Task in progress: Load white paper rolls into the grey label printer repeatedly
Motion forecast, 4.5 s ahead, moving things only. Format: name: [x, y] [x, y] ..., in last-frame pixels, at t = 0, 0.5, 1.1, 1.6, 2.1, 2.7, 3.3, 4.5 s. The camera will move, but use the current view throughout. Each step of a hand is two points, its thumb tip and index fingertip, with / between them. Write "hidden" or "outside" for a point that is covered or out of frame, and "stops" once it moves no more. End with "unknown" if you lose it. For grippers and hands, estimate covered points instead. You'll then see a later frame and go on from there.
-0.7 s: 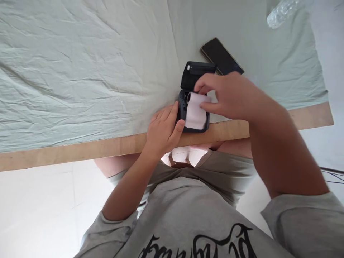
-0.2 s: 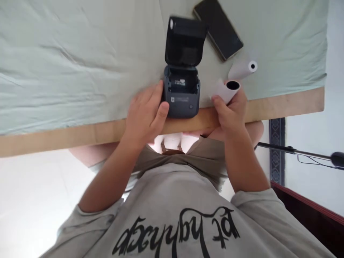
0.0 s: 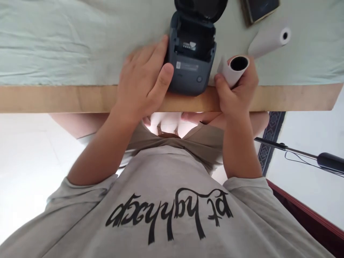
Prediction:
grey label printer: [191, 57] [190, 60] [189, 63] [189, 63] [189, 60] [188, 55] [191, 46] [191, 48]
white paper roll with wide black core: [234, 70] [234, 72] [229, 76] [228, 76] [254, 72] [289, 65] [296, 38] [296, 38]
white paper roll with narrow core: [270, 41] [270, 41] [270, 41] [270, 41] [270, 41] [270, 41] [270, 41] [233, 50]
left hand: [176, 68]/[167, 38] [175, 70]/[168, 36] [177, 73]/[168, 36] [178, 73]/[169, 37] [175, 64]/[168, 36] [171, 64]/[173, 39] [169, 66]/[168, 41] [168, 65]/[170, 43]
right hand: [217, 75]/[223, 73] [215, 79]/[225, 75] [208, 84]/[219, 77] [210, 85]/[219, 75] unknown

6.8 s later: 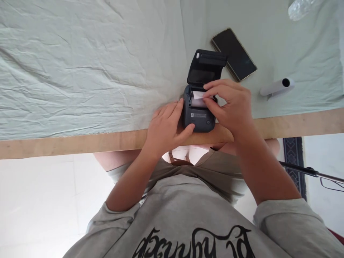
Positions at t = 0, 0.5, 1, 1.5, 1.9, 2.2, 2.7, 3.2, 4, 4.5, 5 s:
grey label printer: [200, 106] [200, 106] [200, 106] [198, 117] [198, 119] [199, 113] [201, 107] stops
white paper roll with narrow core: [199, 99] [203, 105] [200, 113] [205, 113] stops
left hand: [192, 123]/[184, 100] [206, 35]/[205, 32] [236, 39]/[229, 59] [222, 75]/[212, 87] [220, 78]/[212, 88] [226, 64]/[221, 74] [192, 127]/[179, 97] [195, 133]/[183, 99] [195, 135]/[184, 100] [197, 131]/[180, 99] [195, 128]/[181, 100]
right hand: [204, 99]/[201, 101] [206, 113]/[201, 115] [204, 115]/[200, 116] [240, 103]/[227, 110] [226, 106]/[226, 105] [227, 105]/[224, 105] [234, 104]/[226, 111] [213, 109]/[214, 103] [214, 107]/[215, 104] [210, 113]/[219, 103] [222, 78]/[229, 77]

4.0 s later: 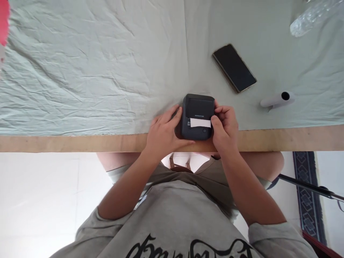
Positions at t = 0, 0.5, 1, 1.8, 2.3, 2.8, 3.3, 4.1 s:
white paper roll with wide black core: [277, 100] [277, 100] [277, 100] [277, 100] [277, 100] [281, 98] [274, 107] [200, 102]
white paper roll with narrow core: [200, 123] [200, 123] [200, 123] [218, 102] [240, 99] stops
left hand: [193, 142]/[183, 108] [194, 138]/[180, 107] [193, 135]/[180, 108] stops
right hand: [211, 117]/[213, 113] [207, 122]/[217, 112] [217, 90]/[225, 89] [219, 110]/[213, 93] [226, 104]/[233, 99] [269, 101]/[290, 82] [261, 111]/[287, 93] [204, 106]/[201, 107]

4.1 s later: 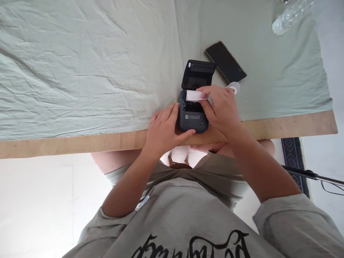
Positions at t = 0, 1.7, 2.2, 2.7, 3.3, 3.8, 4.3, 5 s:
grey label printer: [193, 109] [195, 120] [197, 121] [195, 122] [195, 121] [194, 119] [200, 109] [195, 109]
white paper roll with wide black core: [196, 96] [196, 118] stops
left hand: [191, 129]/[178, 105] [210, 81]/[201, 97] [213, 79]/[201, 96] [212, 79]/[202, 95] [212, 79]/[202, 96] [210, 80]/[202, 95] [208, 56]/[210, 81] [192, 134]/[180, 101]

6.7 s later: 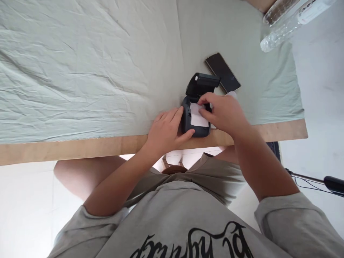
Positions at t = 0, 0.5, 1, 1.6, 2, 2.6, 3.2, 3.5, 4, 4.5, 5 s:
white paper roll with wide black core: [199, 113] [234, 100] [240, 102] [245, 103] stops
white paper roll with narrow core: [232, 95] [232, 95] [232, 95] [226, 99] [226, 99] [217, 109] [218, 107] [218, 106] [228, 105] [199, 107] [202, 115]
left hand: [191, 129]/[183, 109] [189, 125]/[184, 109] [191, 126]/[183, 108] [190, 124]/[183, 108] [190, 124]/[183, 108] [191, 124]/[183, 108] [189, 124]/[184, 108] [189, 123]/[184, 108] [189, 127]/[184, 108] [190, 128]/[184, 108] [197, 94]/[188, 75]
right hand: [202, 110]/[200, 106] [229, 104]/[231, 91] unknown

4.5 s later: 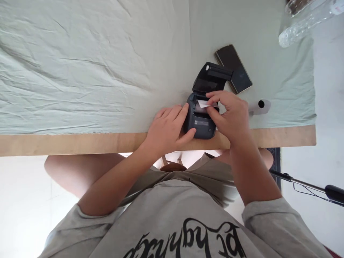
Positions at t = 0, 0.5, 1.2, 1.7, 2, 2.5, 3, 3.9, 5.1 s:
grey label printer: [202, 113] [204, 115] [204, 118] [200, 126] [201, 126] [201, 115] [201, 115] [202, 115] [199, 116]
white paper roll with narrow core: [204, 105] [207, 115] [206, 122] stops
left hand: [193, 128]/[188, 105] [205, 91]/[196, 69] [234, 74]/[230, 79] [229, 92]/[215, 100] [226, 95]/[216, 105] [214, 87]/[221, 90] [192, 117]/[190, 96] [195, 138]/[191, 103] [196, 140]/[182, 106]
right hand: [209, 108]/[206, 107] [208, 124]/[204, 124] [211, 130]/[206, 134] [221, 128]/[215, 140] [218, 128]/[219, 133] [234, 124]/[224, 123] [225, 126]/[219, 128] [218, 123]/[221, 124] [210, 119]/[218, 107]

